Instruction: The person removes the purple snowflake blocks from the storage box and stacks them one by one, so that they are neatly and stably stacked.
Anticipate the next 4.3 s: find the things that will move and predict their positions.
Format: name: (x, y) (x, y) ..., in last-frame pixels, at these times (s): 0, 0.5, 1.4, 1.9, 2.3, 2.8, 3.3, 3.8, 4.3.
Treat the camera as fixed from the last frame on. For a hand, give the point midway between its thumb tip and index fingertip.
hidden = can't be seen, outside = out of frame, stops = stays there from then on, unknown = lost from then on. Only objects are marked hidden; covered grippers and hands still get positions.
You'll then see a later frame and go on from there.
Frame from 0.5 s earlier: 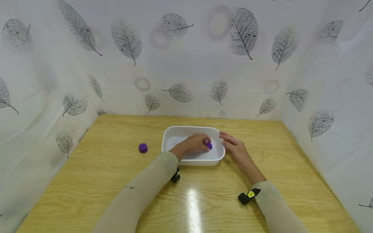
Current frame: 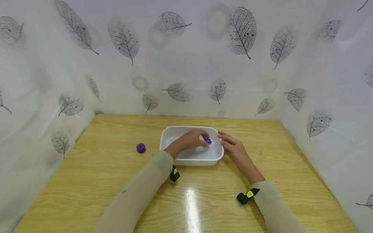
purple snowflake block: (207, 140) (202, 133) (168, 135) (156, 136) (147, 135) (140, 141) (140, 145) stops
left hand: (209, 142) (203, 135) (169, 136) (156, 136) (147, 135) (140, 142) (140, 145) stops

